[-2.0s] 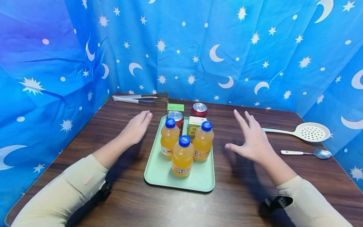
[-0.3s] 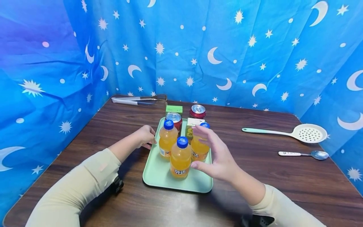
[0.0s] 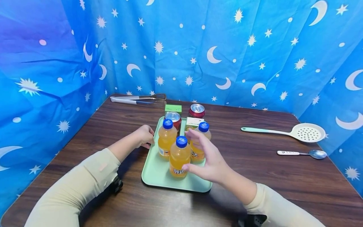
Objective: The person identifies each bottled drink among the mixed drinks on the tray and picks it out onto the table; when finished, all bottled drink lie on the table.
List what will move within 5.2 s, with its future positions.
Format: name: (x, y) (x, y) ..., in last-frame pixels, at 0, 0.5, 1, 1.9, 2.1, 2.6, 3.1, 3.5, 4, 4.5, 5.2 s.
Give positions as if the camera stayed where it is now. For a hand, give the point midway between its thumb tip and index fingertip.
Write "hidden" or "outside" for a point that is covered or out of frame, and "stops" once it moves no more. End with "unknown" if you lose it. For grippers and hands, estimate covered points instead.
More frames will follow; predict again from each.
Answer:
orange soda bottle with blue cap: (180, 158) (180, 158) (180, 158) (181, 159) (183, 159) (190, 162) (205, 161) (218, 154) (229, 139) (234, 126) (233, 117)
right hand: (188, 148) (183, 149) (181, 151) (183, 153) (184, 153) (193, 156) (209, 155) (223, 147) (235, 133) (240, 119) (238, 109)

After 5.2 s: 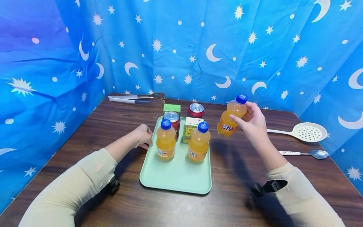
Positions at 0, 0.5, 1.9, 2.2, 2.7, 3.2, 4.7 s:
orange soda bottle with blue cap: (233, 117) (230, 116) (225, 119) stops
right hand: (238, 109) (235, 109) (231, 111) (231, 111) (231, 111) (230, 111) (244, 120)

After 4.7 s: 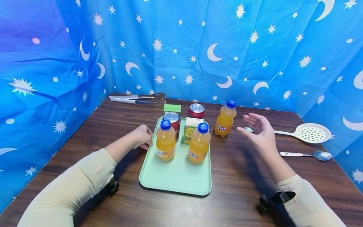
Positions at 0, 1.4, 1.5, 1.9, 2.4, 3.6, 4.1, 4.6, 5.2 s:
right hand: (245, 121) (224, 131) (222, 131) (216, 131) (209, 133) (201, 138) (201, 137) (201, 137) (204, 135)

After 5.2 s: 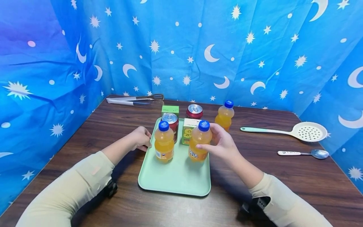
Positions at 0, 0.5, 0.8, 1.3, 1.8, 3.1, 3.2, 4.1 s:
orange soda bottle with blue cap: (200, 143) (203, 147) (206, 149) (215, 150) (225, 147) (227, 138) stops
right hand: (202, 135) (206, 141) (209, 142) (218, 143) (229, 140) (231, 131) stops

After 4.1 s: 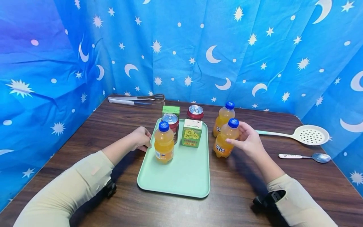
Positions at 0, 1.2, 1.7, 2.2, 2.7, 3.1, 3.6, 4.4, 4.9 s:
right hand: (231, 131) (234, 131) (245, 135) (254, 143) (254, 146) (247, 147) (234, 150) (217, 151) (206, 149)

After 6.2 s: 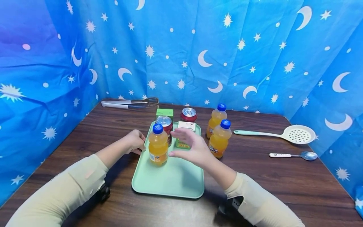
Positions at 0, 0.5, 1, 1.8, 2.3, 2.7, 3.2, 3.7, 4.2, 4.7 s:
orange soda bottle with blue cap: (158, 145) (158, 145) (158, 146) (158, 145) (158, 146) (159, 148) (162, 150) (166, 153) (173, 158) (183, 159)
right hand: (174, 140) (166, 139) (160, 139) (159, 138) (159, 138) (160, 140) (163, 141) (168, 144) (175, 150) (187, 150)

